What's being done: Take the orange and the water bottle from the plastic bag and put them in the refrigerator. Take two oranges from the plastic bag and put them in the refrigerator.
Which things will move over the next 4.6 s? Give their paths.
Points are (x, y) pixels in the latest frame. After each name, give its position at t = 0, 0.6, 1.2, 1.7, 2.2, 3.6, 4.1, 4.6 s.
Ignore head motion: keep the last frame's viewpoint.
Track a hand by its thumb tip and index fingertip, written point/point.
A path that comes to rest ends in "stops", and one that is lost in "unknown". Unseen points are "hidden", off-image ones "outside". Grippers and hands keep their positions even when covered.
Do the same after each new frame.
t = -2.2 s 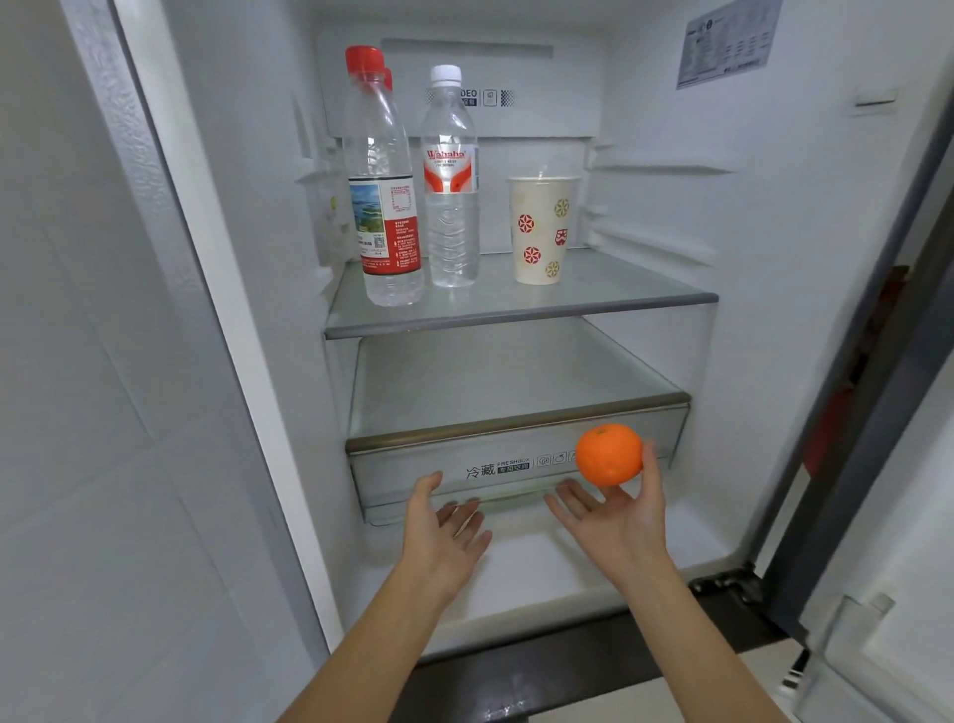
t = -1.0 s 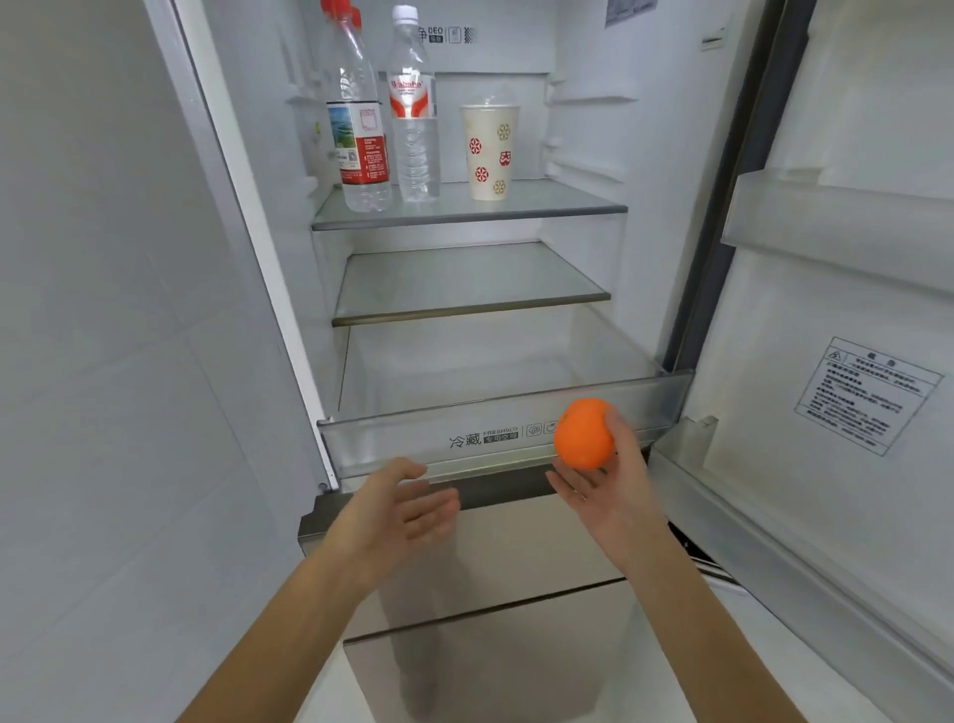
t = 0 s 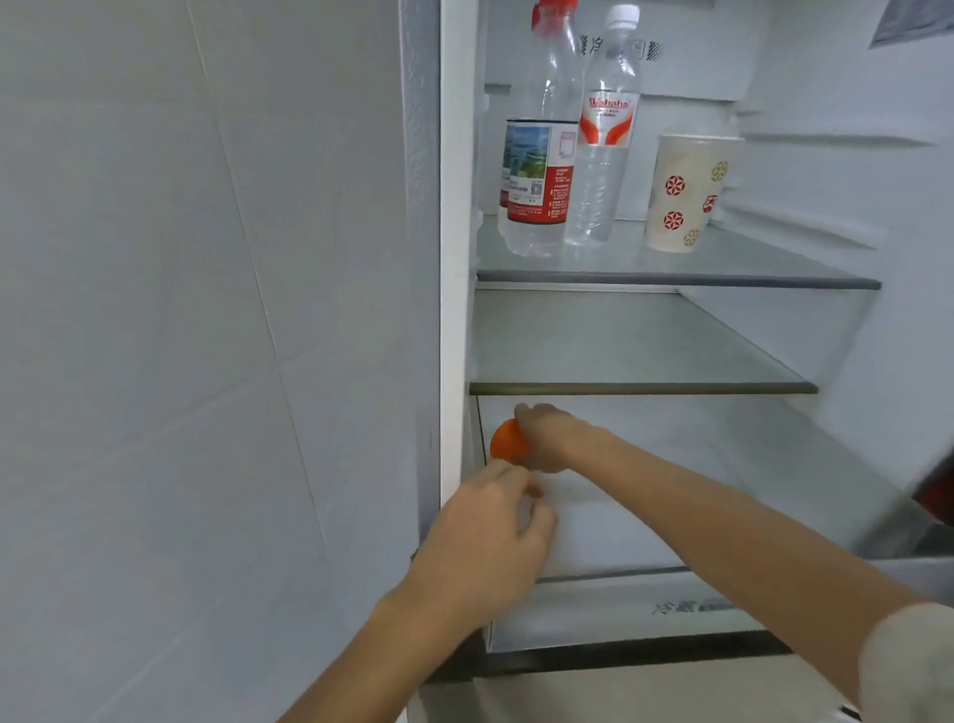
left hand: (548, 487)/(555, 478) (642, 510)/(636, 488) outside unknown
right hand: (521, 465)/(526, 421) (714, 495)/(685, 476) unknown

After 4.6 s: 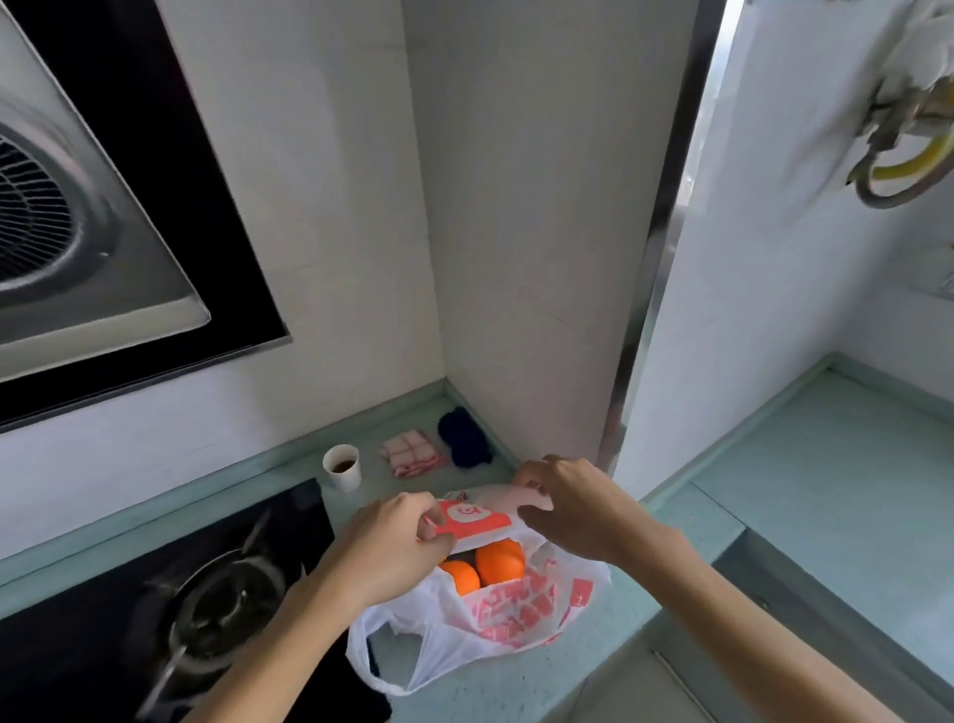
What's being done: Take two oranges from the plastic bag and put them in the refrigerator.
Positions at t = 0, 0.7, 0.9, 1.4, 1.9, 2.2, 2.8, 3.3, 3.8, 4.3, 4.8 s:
orange: (461, 577) (461, 577) (461, 577) (478, 604) (466, 533) (516, 586) outside hidden hidden hidden hidden
orange: (501, 562) (501, 562) (501, 562) (494, 559) (538, 546) (648, 708) hidden hidden hidden hidden hidden
white and red plastic bag: (484, 584) (470, 547) (478, 561) (476, 577) stops
left hand: (451, 530)/(448, 525) (414, 527)/(422, 524) (464, 525)/(451, 558) (467, 611)/(465, 579) (478, 578)/(477, 505) (516, 649)/(534, 555) outside unknown
right hand: (516, 501)/(510, 475) (511, 496)/(496, 481) (503, 522)/(491, 525) (492, 580)/(487, 550) (516, 586)/(533, 513) outside/(644, 648) unknown

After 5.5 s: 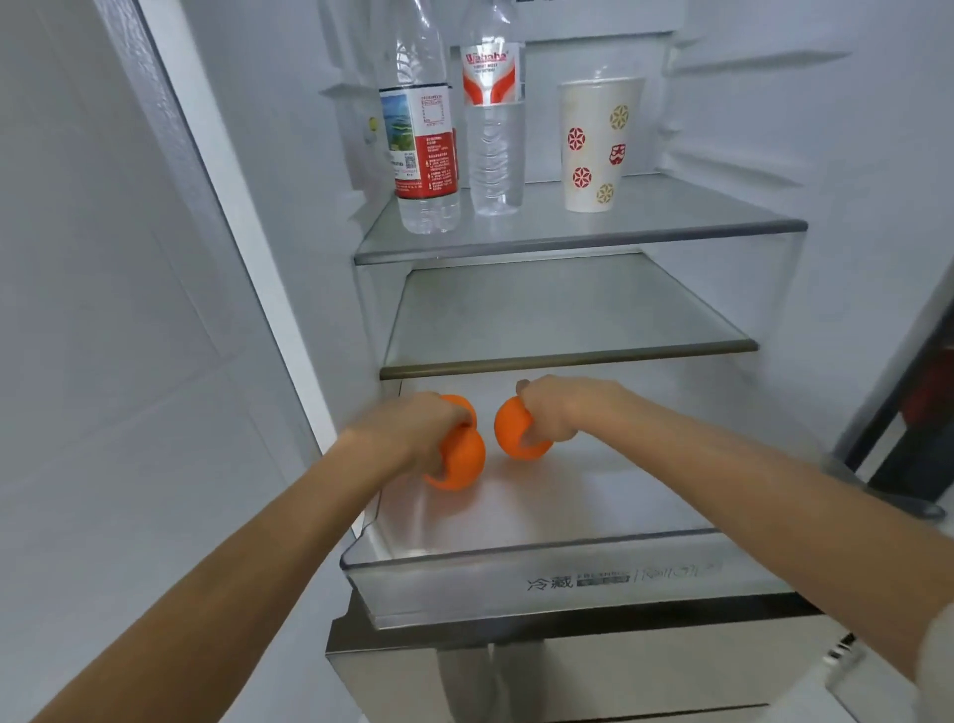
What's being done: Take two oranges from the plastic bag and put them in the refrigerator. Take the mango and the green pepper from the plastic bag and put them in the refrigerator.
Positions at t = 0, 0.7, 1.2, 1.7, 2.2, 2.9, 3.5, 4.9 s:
orange: (458, 458) (458, 464) (461, 497) (459, 516) hidden hidden hidden hidden
orange: (522, 428) (500, 414) (498, 418) (498, 418) hidden hidden hidden hidden
left hand: (444, 478)/(471, 426) (448, 473)/(465, 417) (481, 466)/(502, 419) (680, 664)/(722, 631) unknown
right hand: (519, 439)/(527, 393) (513, 435)/(516, 390) (596, 445)/(576, 422) outside unknown

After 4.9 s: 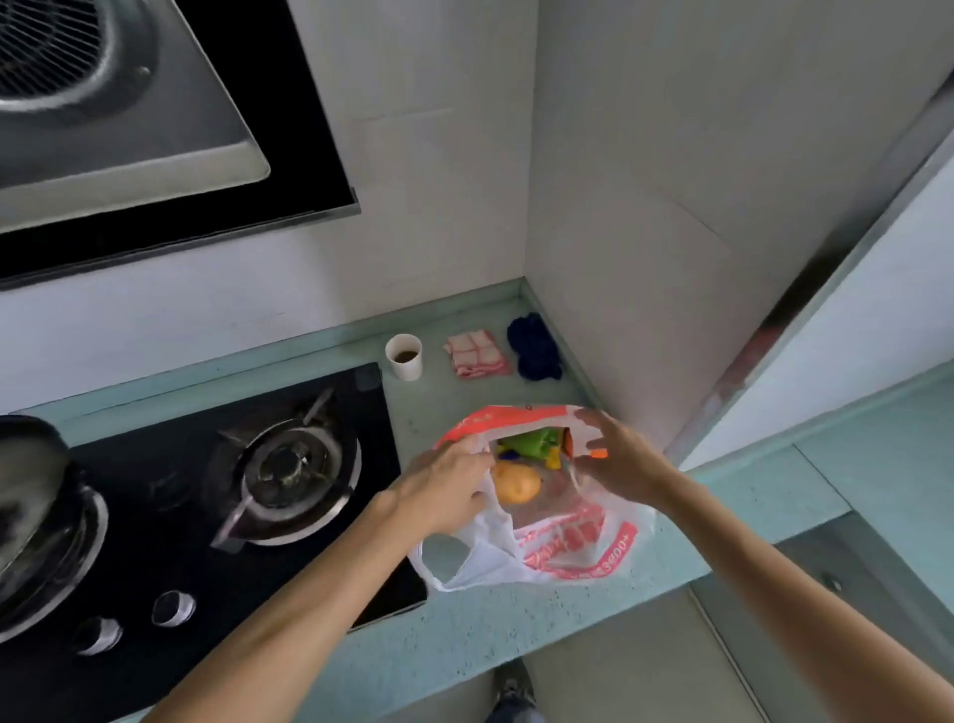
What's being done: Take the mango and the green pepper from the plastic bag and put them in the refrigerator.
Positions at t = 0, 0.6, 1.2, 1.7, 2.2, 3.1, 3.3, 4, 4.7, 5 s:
yellow mango: (514, 482) (514, 482) (520, 492) (528, 484) (537, 494) hidden hidden hidden hidden hidden
green bell pepper: (529, 443) (529, 443) (521, 431) (562, 431) (668, 488) hidden hidden hidden hidden hidden
white and red plastic bag: (529, 499) (524, 481) (520, 491) stops
left hand: (478, 486)/(491, 466) (547, 428)/(533, 428) (512, 517)/(505, 463) (532, 504)/(513, 466) (543, 552)/(549, 460) unknown
right hand: (576, 464)/(571, 416) (601, 434)/(590, 413) (508, 454)/(520, 414) (547, 451)/(557, 406) (616, 521)/(686, 458) unknown

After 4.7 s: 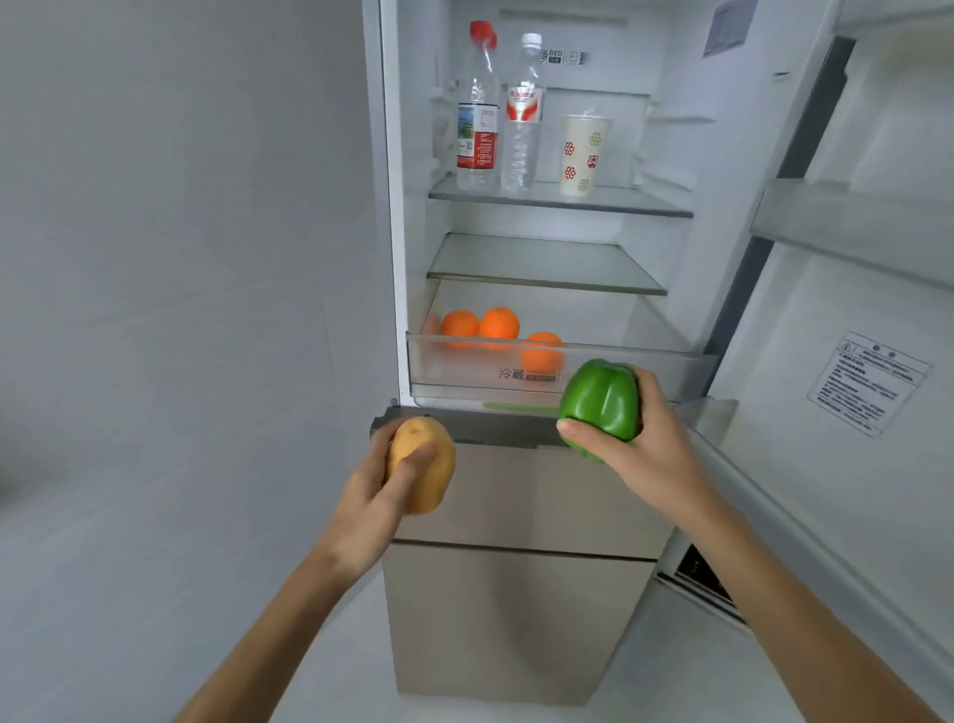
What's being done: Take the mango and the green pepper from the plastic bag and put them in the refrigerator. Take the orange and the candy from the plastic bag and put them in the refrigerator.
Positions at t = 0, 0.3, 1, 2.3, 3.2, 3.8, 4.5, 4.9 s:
yellow mango: (420, 464) (496, 301) (476, 317) (444, 313) hidden hidden hidden hidden
green bell pepper: (601, 404) (601, 298) (510, 318) hidden hidden hidden hidden hidden
left hand: (429, 440)/(423, 420) (496, 312)/(478, 279) (462, 343)/(472, 322) (563, 330)/(571, 323) outside unknown
right hand: (558, 423)/(600, 370) (585, 303)/(605, 268) (509, 328)/(520, 299) (633, 338)/(634, 330) unknown

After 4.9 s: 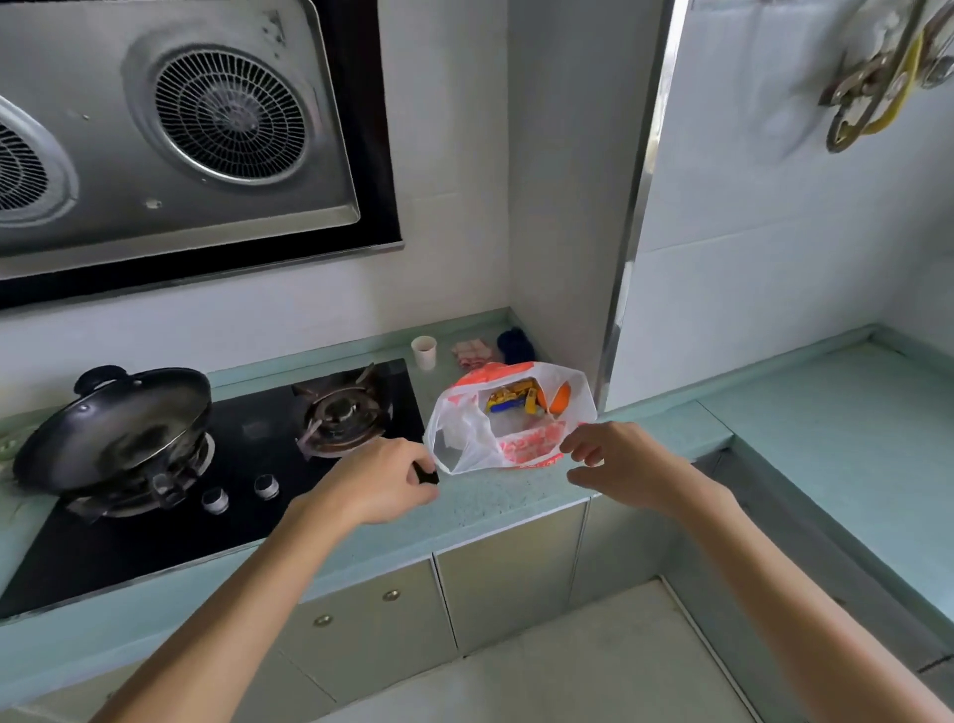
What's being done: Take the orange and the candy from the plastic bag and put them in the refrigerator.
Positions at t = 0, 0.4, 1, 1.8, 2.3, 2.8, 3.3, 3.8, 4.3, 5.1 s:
orange: (560, 400) (560, 400) (551, 394) (540, 388) (550, 406) (545, 382) (582, 377) (563, 404) (526, 400) (530, 396)
white and red plastic bag: (510, 417) (510, 417) (496, 407) (497, 390) (512, 400) (488, 403) stops
yellow and blue candy packets: (516, 397) (516, 397) (516, 397) (516, 397) (516, 397) (516, 397) (529, 407) (504, 408) (516, 410) (509, 425)
left hand: (438, 487)/(435, 469) (494, 422)/(497, 418) (454, 412)/(440, 424) (500, 370)/(518, 357) (512, 383)/(513, 377) (516, 381)/(518, 379) (520, 405)/(520, 400) (518, 426)/(506, 419) (517, 408)/(507, 400) (502, 437)/(511, 409)
right hand: (571, 473)/(560, 448) (565, 426)/(554, 412) (520, 374)/(514, 363) (540, 379)/(531, 362) (543, 408)/(555, 382) (535, 386)/(553, 362) (566, 387)/(598, 364) (545, 414)/(578, 389) (512, 410)/(541, 385) (514, 403)/(545, 382)

